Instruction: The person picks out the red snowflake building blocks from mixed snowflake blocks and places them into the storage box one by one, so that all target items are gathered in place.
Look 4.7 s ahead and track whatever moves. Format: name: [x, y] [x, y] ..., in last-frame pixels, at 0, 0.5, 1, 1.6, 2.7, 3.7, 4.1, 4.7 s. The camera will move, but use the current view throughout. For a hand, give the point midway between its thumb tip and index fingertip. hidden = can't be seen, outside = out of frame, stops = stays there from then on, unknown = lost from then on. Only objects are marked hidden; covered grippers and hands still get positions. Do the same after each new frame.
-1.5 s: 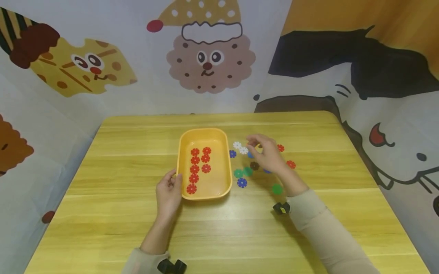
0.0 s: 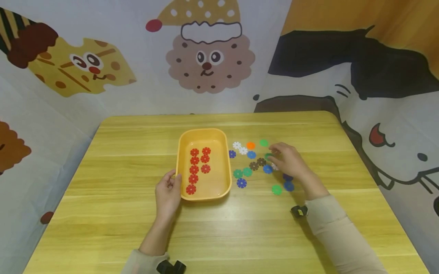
red snowflake block: hidden hidden hidden [291, 164] [286, 157] [265, 151] [251, 155] [237, 157]
right hand: [270, 154] [279, 156] [287, 159] [290, 165] [284, 159] [263, 154] [250, 158] [235, 160]

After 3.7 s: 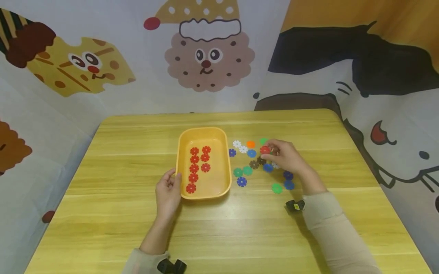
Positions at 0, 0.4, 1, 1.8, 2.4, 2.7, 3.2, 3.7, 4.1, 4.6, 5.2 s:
red snowflake block: [265, 150] [251, 153] [237, 156] [218, 159] [205, 167] [205, 172] stops
right hand: [263, 153] [249, 157] [235, 159] [216, 163] [202, 171] [202, 176] [204, 170] [206, 163] [222, 150] [234, 146] [249, 143]

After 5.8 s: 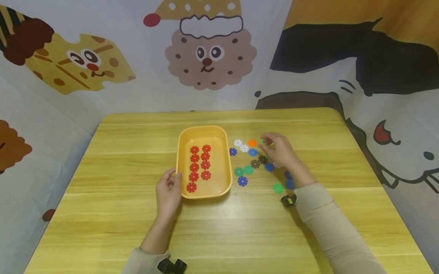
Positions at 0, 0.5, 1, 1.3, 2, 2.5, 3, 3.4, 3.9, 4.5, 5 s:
red snowflake block: hidden hidden [281, 145] [281, 144] [283, 147] [276, 144] [269, 142] [260, 144] [248, 147] [235, 152] [224, 156]
right hand: [261, 142] [272, 143] [280, 145] [281, 144] [281, 149] [275, 146] [267, 145] [258, 147] [246, 151] [232, 155] [222, 160]

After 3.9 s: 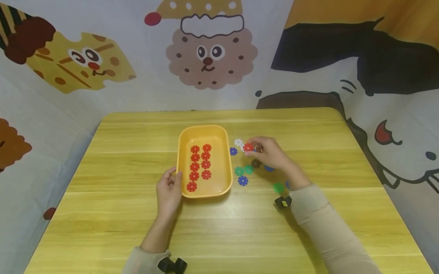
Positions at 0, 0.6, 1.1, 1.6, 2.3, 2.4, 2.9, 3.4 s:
red snowflake block: [248, 147] [235, 152] [225, 156] [218, 157] [205, 168] [205, 171] [206, 182] [206, 186]
right hand: [247, 150] [233, 155] [223, 159] [216, 160] [203, 173] [203, 175] [206, 188] [201, 179]

